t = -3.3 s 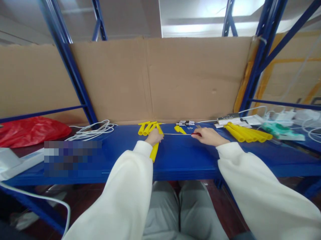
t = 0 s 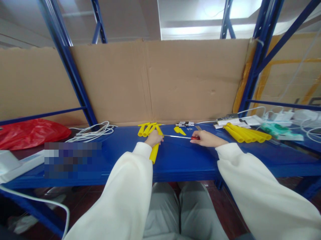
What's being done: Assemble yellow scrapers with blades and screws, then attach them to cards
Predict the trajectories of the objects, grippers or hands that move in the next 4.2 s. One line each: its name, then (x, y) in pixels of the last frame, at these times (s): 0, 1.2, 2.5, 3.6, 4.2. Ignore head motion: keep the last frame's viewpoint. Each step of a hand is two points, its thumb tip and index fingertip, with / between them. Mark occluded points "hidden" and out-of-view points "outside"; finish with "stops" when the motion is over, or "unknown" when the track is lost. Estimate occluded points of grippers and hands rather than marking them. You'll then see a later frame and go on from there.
red-handled screwdriver: (187, 137) (187, 137) (187, 138) (190, 136) (205, 134)
left hand: (161, 138)/(163, 140) (161, 138)/(163, 140) (161, 138)/(163, 140) (164, 135)/(163, 131) (166, 137)/(164, 136)
right hand: (192, 140)/(193, 140) (192, 140)/(193, 140) (190, 139)/(193, 143) (196, 136)/(196, 137) (190, 130)/(185, 128)

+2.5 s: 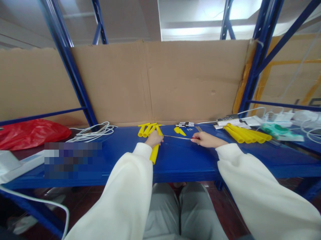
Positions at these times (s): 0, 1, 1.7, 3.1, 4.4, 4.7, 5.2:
yellow plastic scraper: (156, 148) (159, 145) (161, 146) (163, 145) (166, 143) stops
red-handled screwdriver: (187, 139) (190, 137) (206, 134) stops
left hand: (161, 139)/(163, 141) (164, 136)/(163, 131) (166, 137)/(164, 136) (170, 139)/(169, 131) (171, 142)/(173, 135) stops
right hand: (190, 139)/(193, 143) (196, 137)/(196, 137) (190, 130)/(185, 129) unknown

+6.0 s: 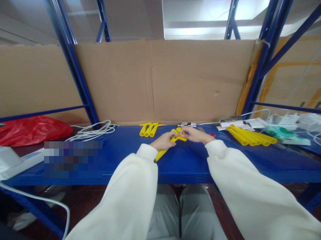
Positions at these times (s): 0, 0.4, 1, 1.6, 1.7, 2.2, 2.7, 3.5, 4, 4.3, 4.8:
left hand: (175, 144)/(178, 137) (175, 145)/(178, 138) (175, 144)/(178, 137) (174, 141)/(180, 133) (175, 141)/(182, 133) (175, 139)/(179, 130) (175, 132)/(173, 124) (174, 132)/(175, 127) (176, 135)/(178, 128) stops
right hand: (181, 135)/(182, 137) (182, 135)/(182, 137) (182, 136)/(182, 137) (181, 134)/(180, 130) (181, 133)/(180, 130) (188, 126)/(185, 126) (194, 131)/(191, 130) (194, 132)/(191, 134) (194, 133)/(192, 133) (193, 132)/(191, 134) (183, 128)/(185, 128)

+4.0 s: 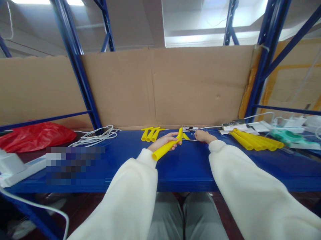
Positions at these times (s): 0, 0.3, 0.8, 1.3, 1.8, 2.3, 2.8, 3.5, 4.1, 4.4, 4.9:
right hand: (196, 137)/(194, 137) (195, 136)/(194, 138) (184, 133)/(187, 132) (180, 137)/(183, 135) (179, 136)/(182, 136) (178, 135)/(181, 136) (177, 136)/(180, 136) (178, 136)/(182, 137) (181, 137)/(181, 136) stops

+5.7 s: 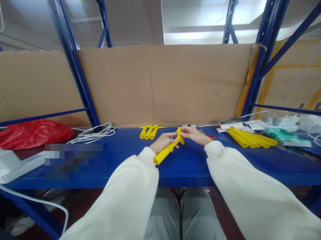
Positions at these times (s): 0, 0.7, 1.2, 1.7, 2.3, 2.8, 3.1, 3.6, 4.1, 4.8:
yellow plastic scraper: (170, 148) (170, 147) (169, 145) (169, 144) (164, 143) (164, 143) stops
red-handled screwdriver: (211, 137) (211, 137) (211, 137) (211, 137) (195, 137) (197, 133) (195, 131) stops
left hand: (179, 140)/(181, 133) (178, 140)/(181, 134) (179, 137)/(181, 132) (176, 137)/(179, 130) (168, 135)/(169, 129) (168, 134)/(168, 129) (168, 136)/(169, 130) (169, 136)/(168, 129) (170, 136)/(169, 130) (171, 135)/(170, 129)
right hand: (178, 134)/(179, 132) (178, 133)/(178, 132) (178, 131)/(178, 132) (184, 129)/(185, 130) (196, 139)/(198, 138) (199, 134)/(201, 135) stops

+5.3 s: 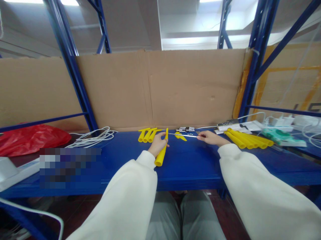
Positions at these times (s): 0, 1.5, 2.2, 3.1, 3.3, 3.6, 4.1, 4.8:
left hand: (169, 140)/(168, 133) (164, 139)/(164, 132) (163, 140)/(164, 133) (163, 137)/(163, 130) (163, 133)/(163, 126) (164, 133)/(163, 125) (164, 134)/(164, 127) (163, 135)/(164, 129)
right hand: (195, 137)/(199, 140) (194, 137)/(195, 138) (193, 138)/(194, 136) (192, 136)/(194, 138) (192, 137)/(193, 135) stops

